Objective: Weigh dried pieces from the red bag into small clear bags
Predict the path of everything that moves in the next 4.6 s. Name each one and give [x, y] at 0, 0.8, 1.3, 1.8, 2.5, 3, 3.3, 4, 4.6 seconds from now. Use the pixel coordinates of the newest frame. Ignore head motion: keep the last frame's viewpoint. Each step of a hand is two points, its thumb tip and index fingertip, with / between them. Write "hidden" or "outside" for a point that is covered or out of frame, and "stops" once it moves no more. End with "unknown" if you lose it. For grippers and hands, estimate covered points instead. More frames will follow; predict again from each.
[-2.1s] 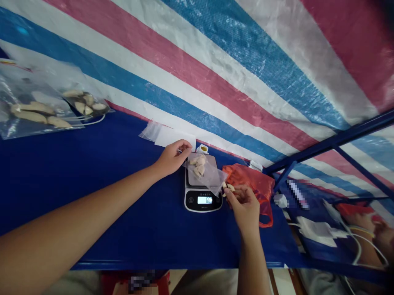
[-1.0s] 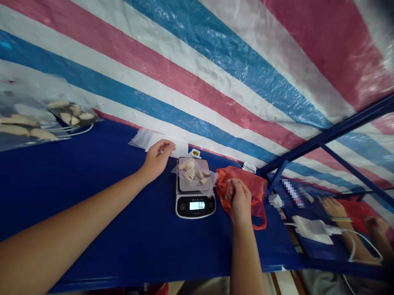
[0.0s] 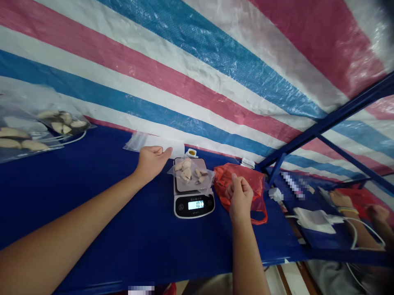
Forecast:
left hand: [171, 150]/[152, 158] [173, 151]/[170, 152] [174, 152]/[170, 157] [165, 144]/[169, 157] [163, 151]/[164, 165] [165, 148]/[161, 166] [166, 144]/[167, 159] [166, 146]/[167, 155] [168, 148]/[169, 152]
right hand: [233, 174]/[238, 190] [223, 175]/[214, 186] [223, 176]/[211, 182] [232, 174]/[223, 184] [229, 174]/[222, 185] [227, 174]/[221, 186] [227, 175]/[218, 181] [229, 174]/[221, 184] [228, 186]/[226, 190]

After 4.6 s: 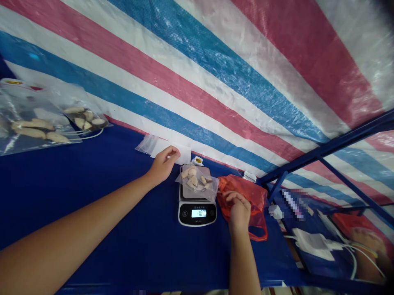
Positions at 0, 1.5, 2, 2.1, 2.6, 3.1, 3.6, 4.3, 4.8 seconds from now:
small clear bag of pale dried pieces: [197, 181] [199, 181] [201, 182] [201, 182] [201, 182] [200, 182] [206, 173] [200, 181] [201, 181]
right hand: [232, 198]/[229, 202] [225, 177]/[227, 175] [231, 202]/[226, 203] [230, 203]/[224, 204] [234, 204]/[227, 205] [219, 181]/[218, 179] [230, 171]/[229, 168] [223, 181]/[222, 179] unknown

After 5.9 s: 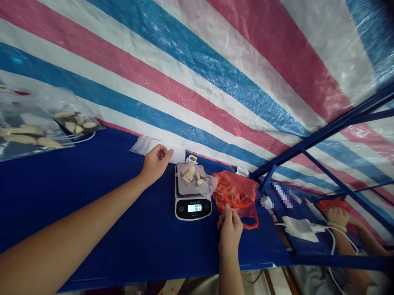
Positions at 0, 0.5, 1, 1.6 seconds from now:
left hand: [172, 151]/[166, 156] [171, 152]/[156, 159] [174, 152]/[159, 159] [174, 153]/[160, 161]

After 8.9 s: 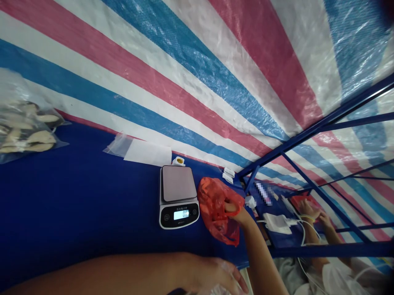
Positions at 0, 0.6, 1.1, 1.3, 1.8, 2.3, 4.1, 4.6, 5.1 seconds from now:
small clear bag of dark-edged dried pieces: [219, 289] [213, 294] [213, 289] [215, 286] [209, 281] [203, 281] [201, 291] [205, 282] [203, 283]
handful of dark-edged dried pieces: hidden [239, 243] [238, 251] [238, 251] [233, 248] [195, 294] outside [198, 293] [198, 293]
left hand: outside outside/[243, 268] outside/[247, 273] [242, 286]/[249, 269] [236, 277]/[244, 270] [232, 268]/[240, 260] [233, 294]/[243, 269] [233, 269]/[238, 253] [225, 264]/[235, 250]
right hand: [217, 201]/[215, 201] [233, 239]/[229, 235] [231, 260]/[221, 254] [232, 264]/[219, 252] [231, 264]/[219, 248] [231, 232]/[231, 237] [223, 197]/[224, 194] [231, 235]/[232, 235] [228, 264]/[223, 264]

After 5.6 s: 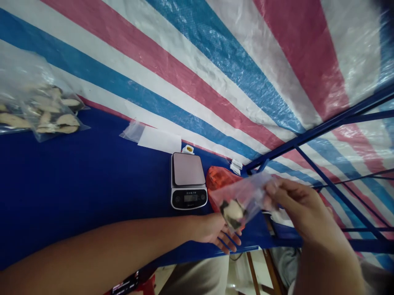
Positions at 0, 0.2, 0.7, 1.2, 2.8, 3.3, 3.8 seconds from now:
small clear bag of dark-edged dried pieces: [239, 205] [196, 171] stops
red plastic bag: [220, 180] [220, 180] [220, 180] [232, 191] hidden [234, 193] [234, 192]
handful of dark-edged dried pieces: [233, 212] [192, 172] stops
left hand: [237, 216]/[240, 235] [237, 228]/[239, 238] [240, 239]/[236, 237] [238, 240]/[237, 239] [232, 242]/[236, 240] stops
right hand: [263, 188]/[262, 196] [222, 165]/[221, 170] [231, 197]/[227, 199] [243, 192]/[242, 186] unknown

